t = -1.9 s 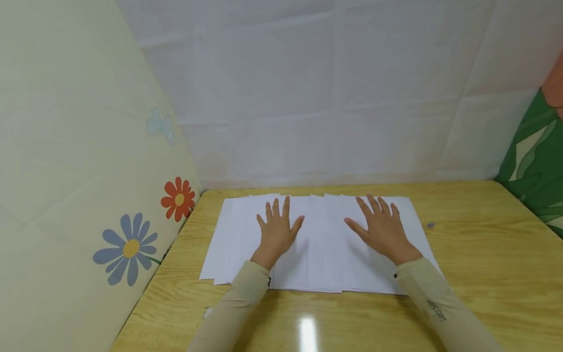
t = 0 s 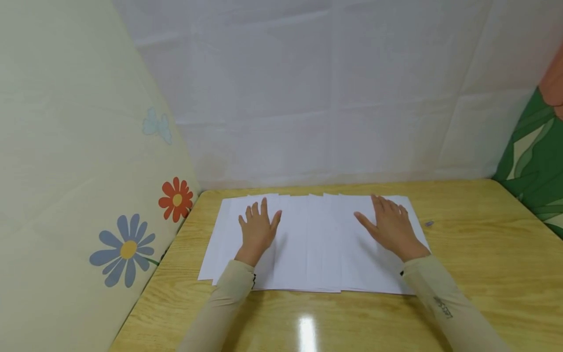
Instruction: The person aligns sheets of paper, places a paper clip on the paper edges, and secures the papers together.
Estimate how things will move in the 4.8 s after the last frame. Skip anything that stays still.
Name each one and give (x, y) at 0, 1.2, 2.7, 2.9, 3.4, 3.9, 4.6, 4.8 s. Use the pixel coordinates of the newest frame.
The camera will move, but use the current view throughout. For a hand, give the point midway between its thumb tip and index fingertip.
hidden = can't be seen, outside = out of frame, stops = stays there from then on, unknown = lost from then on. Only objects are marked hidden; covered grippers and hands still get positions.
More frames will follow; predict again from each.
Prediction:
left hand: (273, 206) (254, 208) (237, 215) (235, 218) (230, 223) (224, 227) (219, 230) (218, 231)
right hand: (369, 205) (380, 207) (399, 217) (402, 218) (408, 225) (415, 227) (421, 228) (422, 229)

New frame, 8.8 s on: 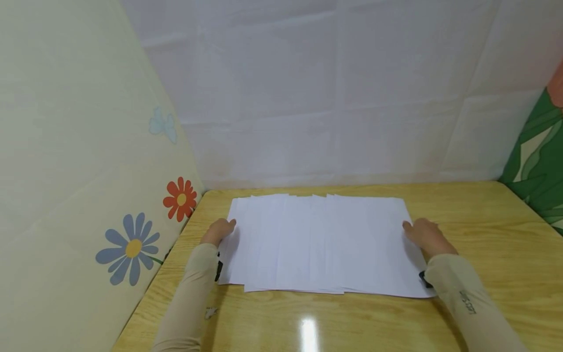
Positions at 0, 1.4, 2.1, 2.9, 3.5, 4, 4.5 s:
left hand: (230, 225) (237, 224) (242, 225) (247, 223) (250, 224) (253, 224) (256, 225)
right hand: (420, 228) (413, 229) (411, 228) (409, 228) (407, 227) (406, 227) (402, 226)

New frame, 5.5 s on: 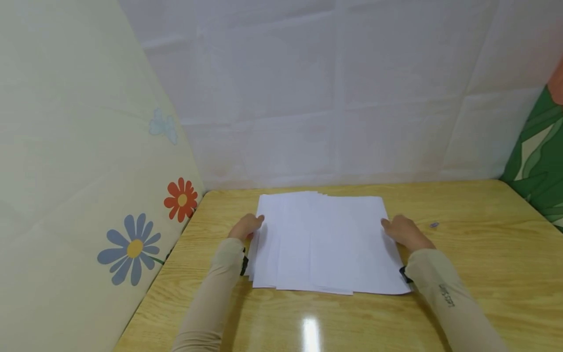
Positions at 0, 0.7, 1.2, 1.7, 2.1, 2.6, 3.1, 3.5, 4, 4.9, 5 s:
left hand: (262, 224) (265, 223) (268, 223) (268, 224) (269, 223) (271, 222) (274, 223) (276, 223) (278, 222) (285, 222) (285, 222)
right hand: (396, 226) (391, 226) (390, 224) (388, 224) (382, 228) stops

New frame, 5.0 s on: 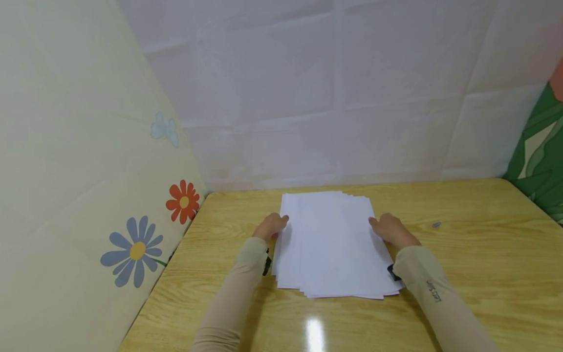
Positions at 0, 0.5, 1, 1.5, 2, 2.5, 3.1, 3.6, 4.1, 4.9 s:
left hand: (287, 223) (290, 224) (294, 225) (297, 222) (300, 223) (301, 221) (294, 218) (294, 216) (302, 220) (303, 225)

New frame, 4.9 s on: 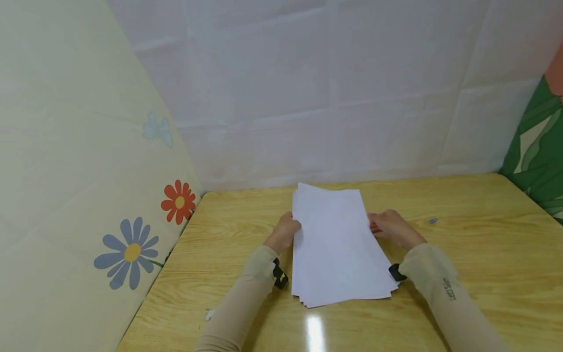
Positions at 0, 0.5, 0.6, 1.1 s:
stack of white paper sheets: (337, 242) (336, 232) (336, 228) (332, 202)
left hand: (300, 223) (302, 212) (302, 210) (293, 191)
right hand: (373, 222) (373, 223) (372, 220) (368, 188)

